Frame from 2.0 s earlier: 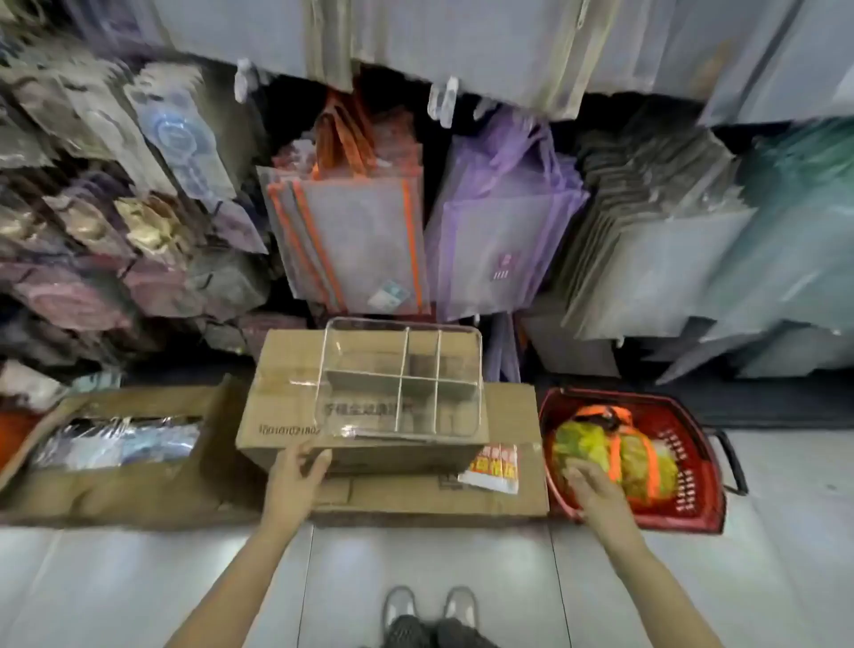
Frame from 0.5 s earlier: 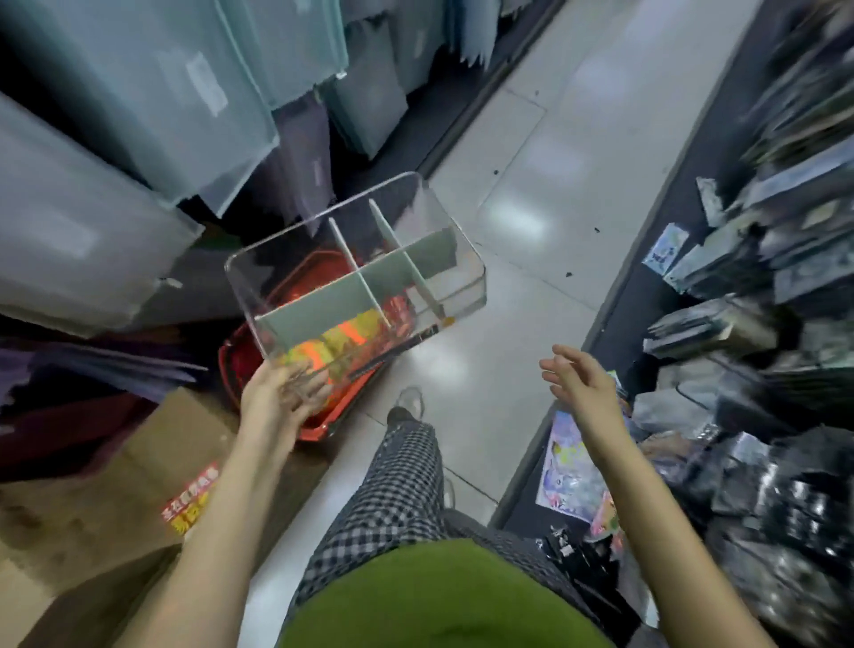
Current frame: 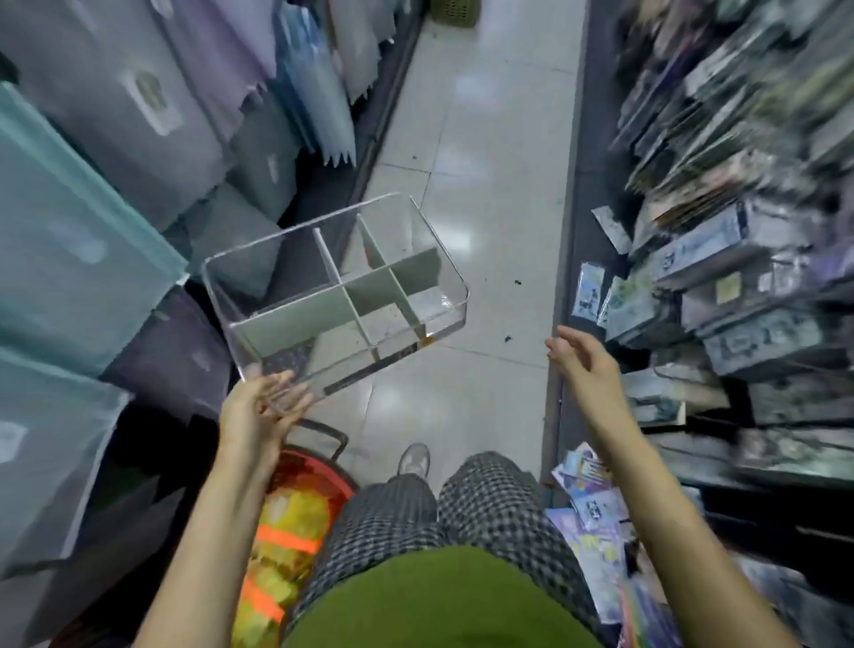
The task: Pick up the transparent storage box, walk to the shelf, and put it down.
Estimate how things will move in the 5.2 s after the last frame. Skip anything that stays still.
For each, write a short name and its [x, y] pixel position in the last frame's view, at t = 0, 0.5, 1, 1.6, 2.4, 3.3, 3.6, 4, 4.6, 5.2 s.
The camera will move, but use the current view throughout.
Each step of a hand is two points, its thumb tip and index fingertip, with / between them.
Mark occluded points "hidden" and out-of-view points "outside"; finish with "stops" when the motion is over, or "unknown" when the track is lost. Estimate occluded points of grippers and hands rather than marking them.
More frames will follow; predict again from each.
transparent divided storage box: [338, 297] [468, 70] outside outside outside outside outside outside outside outside
left hand: [273, 382]/[273, 376] [428, 98]/[432, 87] outside outside outside outside outside outside outside outside
right hand: [552, 340]/[550, 329] [644, 138]/[639, 136] outside outside outside outside outside outside outside outside

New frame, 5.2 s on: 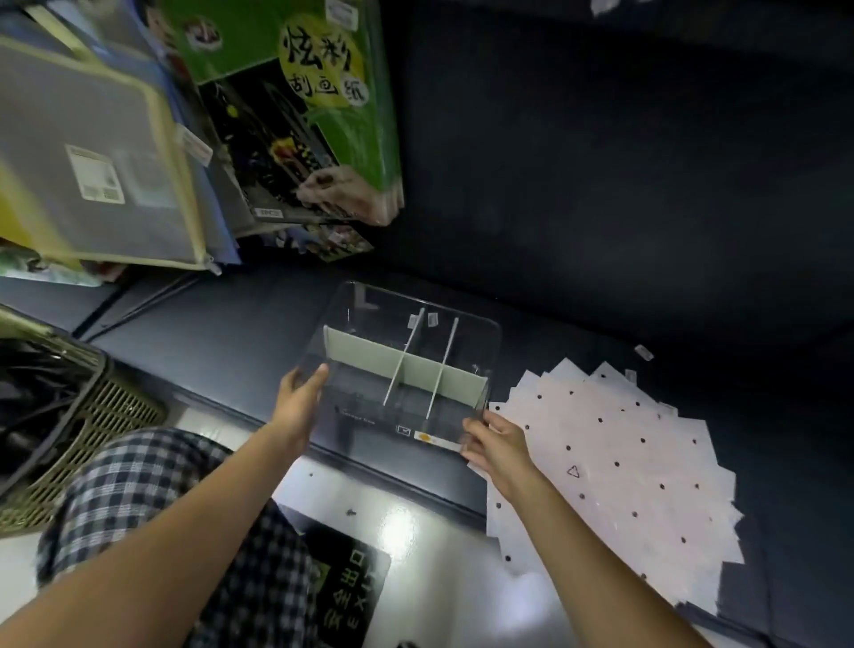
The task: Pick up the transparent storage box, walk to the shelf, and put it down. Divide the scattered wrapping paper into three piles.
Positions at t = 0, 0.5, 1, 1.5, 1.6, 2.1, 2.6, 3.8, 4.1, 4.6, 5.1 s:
transparent divided storage box: [403, 366] [383, 346] [361, 342] stops
fanned stack of pink dotted wrapping bags: [617, 481] [617, 481] [589, 486] [574, 483] [575, 484] [752, 530] outside stops
large dotted wrapping bag: hidden hidden hidden hidden hidden hidden outside [551, 436] stops
large dotted wrapping bag: hidden hidden hidden hidden hidden hidden hidden hidden outside [765, 566] [717, 579]
left hand: [324, 364]/[307, 368] [378, 387]/[358, 371] [552, 505]/[547, 473] [547, 532]/[544, 486] [547, 531]/[544, 487] [581, 523]/[576, 488] [625, 543]/[629, 491] [521, 443]/[533, 427] [514, 456]/[506, 420] [656, 490]/[607, 451] [604, 487]/[608, 485]
right hand: [461, 425]/[472, 414] [437, 416]/[455, 402] [679, 490]/[726, 477] [621, 487]/[639, 478] [629, 486]/[640, 478] [832, 552]/outside outside [813, 568]/outside outside [718, 563]/[715, 558] [719, 565]/[762, 551]

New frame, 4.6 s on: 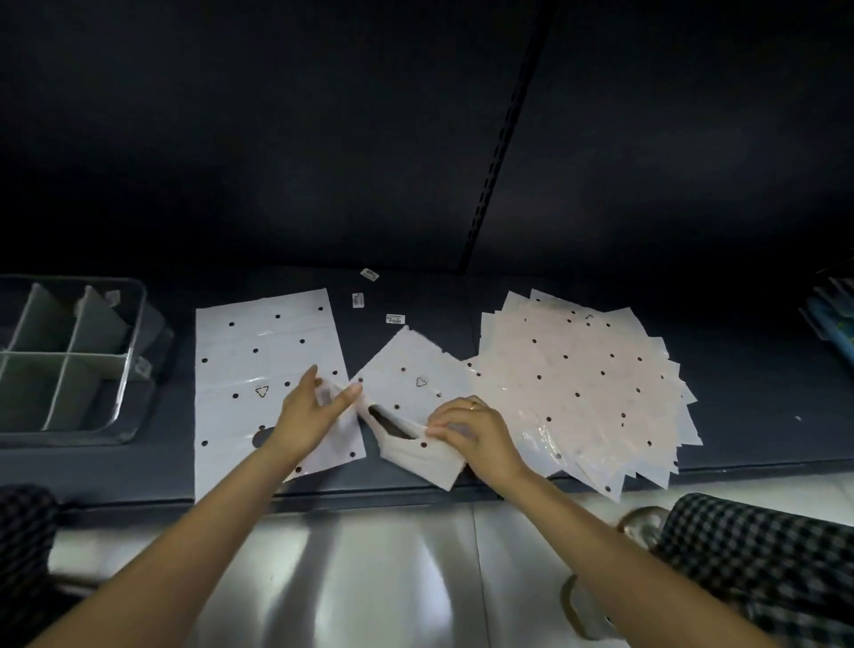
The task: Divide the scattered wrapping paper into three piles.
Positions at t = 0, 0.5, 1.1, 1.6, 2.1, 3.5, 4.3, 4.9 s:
large dotted wrapping bag: [416, 404] [386, 444] [330, 421] [204, 360] [261, 387] stops
small dotted wrapping bag: hidden hidden hidden hidden hidden [439, 455] [331, 407] [331, 407]
large dotted wrapping bag: hidden hidden hidden hidden hidden hidden [457, 396] [309, 390]
left hand: [358, 386]/[324, 371] [320, 407]/[324, 404] [328, 406]/[334, 408] [217, 350]/[183, 323] [371, 444]/[378, 408] [371, 443]/[359, 394] [381, 358]/[381, 374] [234, 407]/[246, 385]
right hand: [427, 432]/[425, 430] [451, 439]/[486, 411] [438, 408]/[448, 415] [349, 372]/[356, 360] [492, 389]/[519, 368] [431, 412]/[426, 408] [453, 426]/[442, 416] [536, 436]/[548, 406]

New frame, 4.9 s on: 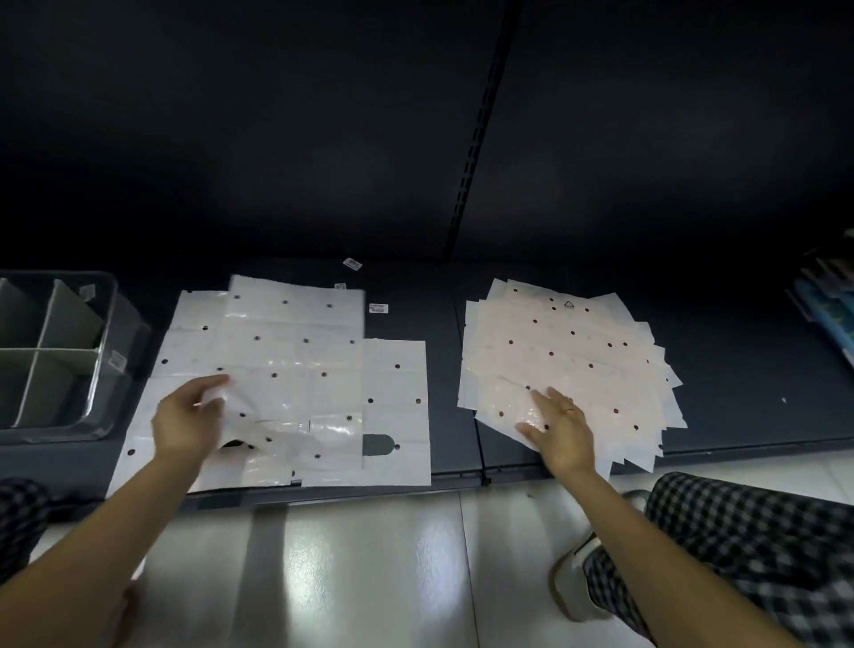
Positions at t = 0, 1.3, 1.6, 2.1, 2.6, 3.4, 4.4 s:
large dotted wrapping bag: [287, 381] [212, 387] [212, 387] hidden hidden hidden hidden
large dotted wrapping bag: hidden [414, 381] [388, 448] [252, 396] [225, 385] stops
small dotted wrapping bag: hidden hidden hidden hidden hidden [502, 375] [368, 408]
left hand: [213, 400]/[225, 378] [386, 411]/[379, 401] [346, 431]/[365, 408] [183, 294]/[177, 264] [282, 444]/[273, 402] [374, 446]/[372, 416] [322, 402]/[323, 393]
right hand: [521, 423]/[534, 393] [394, 426]/[387, 428] [372, 416]/[373, 353] [310, 324]/[304, 349] [343, 343]/[343, 335] [494, 381]/[486, 377] [454, 407]/[466, 386]

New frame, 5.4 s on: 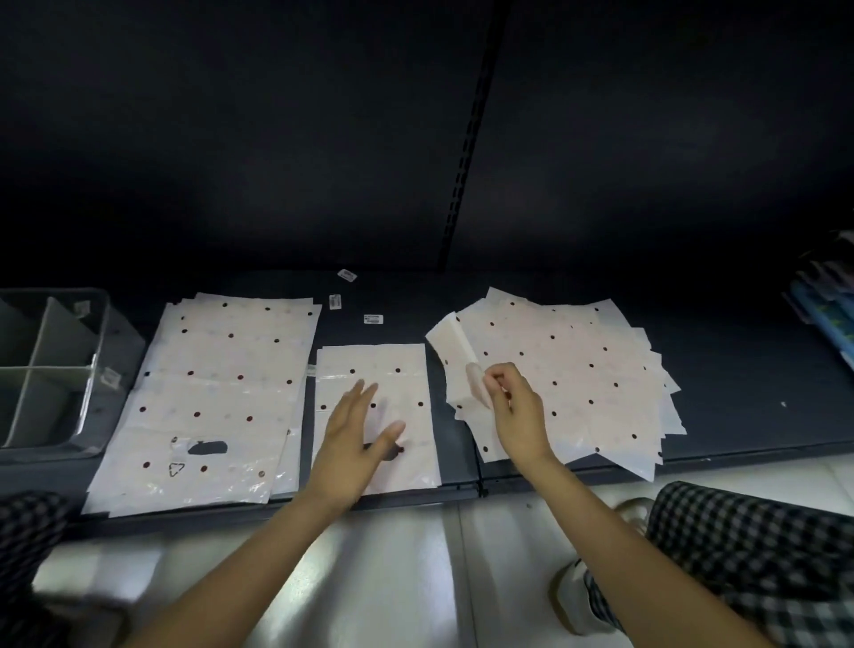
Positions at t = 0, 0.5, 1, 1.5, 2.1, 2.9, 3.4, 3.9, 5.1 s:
large dotted wrapping bag: [487, 374] [385, 426] [232, 402] [190, 398] stops
small dotted wrapping bag: hidden hidden hidden hidden [523, 389] [377, 421] [367, 418] stops
large dotted wrapping bag: hidden hidden hidden hidden hidden hidden [537, 394] [472, 400] [220, 469]
left hand: [397, 419]/[374, 376] [331, 388]/[346, 387] [168, 422]/[156, 393] [284, 454]/[289, 411] [298, 438]/[291, 404] [340, 419]/[347, 415] [325, 422]/[321, 397] [379, 390]/[378, 397] [152, 427]/[144, 431]
right hand: [491, 381]/[482, 385] [415, 419]/[409, 406] [545, 421]/[541, 428] [543, 427]/[554, 409] [548, 420]/[545, 416] [435, 408]/[425, 403] [519, 418]/[520, 424] [423, 395]/[424, 406] [541, 424]/[547, 424]

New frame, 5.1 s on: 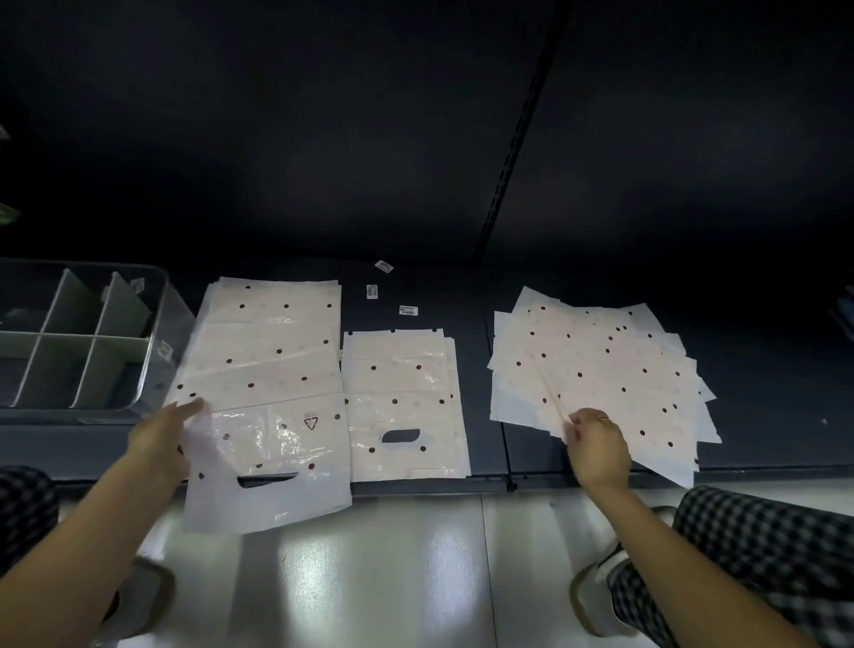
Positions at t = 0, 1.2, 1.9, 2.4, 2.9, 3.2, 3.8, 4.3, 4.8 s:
large dotted wrapping bag: [267, 441] [259, 374] [259, 374] [259, 374] hidden hidden hidden hidden hidden
small dotted wrapping bag: [560, 387] [411, 393] [411, 393] [411, 393] [411, 393] [411, 393] [411, 393] hidden hidden
large dotted wrapping bag: hidden hidden [536, 368] [401, 409] [265, 382] [255, 378] stops
small dotted wrapping bag: hidden hidden hidden hidden [556, 384] [543, 371] [402, 354] [382, 382] [410, 400]
left hand: [201, 398]/[193, 403] [287, 408]/[271, 377] [406, 422]/[412, 406] [357, 385]/[342, 334] [211, 367]/[192, 337] [321, 400]/[321, 363] [348, 319]/[356, 332] [385, 434]/[386, 432] [319, 384]/[320, 412]
right hand: [572, 423]/[577, 424] [499, 412]/[504, 389] [523, 382]/[520, 385] [499, 390]/[494, 371] [578, 413]/[576, 417] [562, 386]/[554, 388] [461, 344]/[452, 345] [481, 389]/[490, 379] [461, 420]/[459, 392]

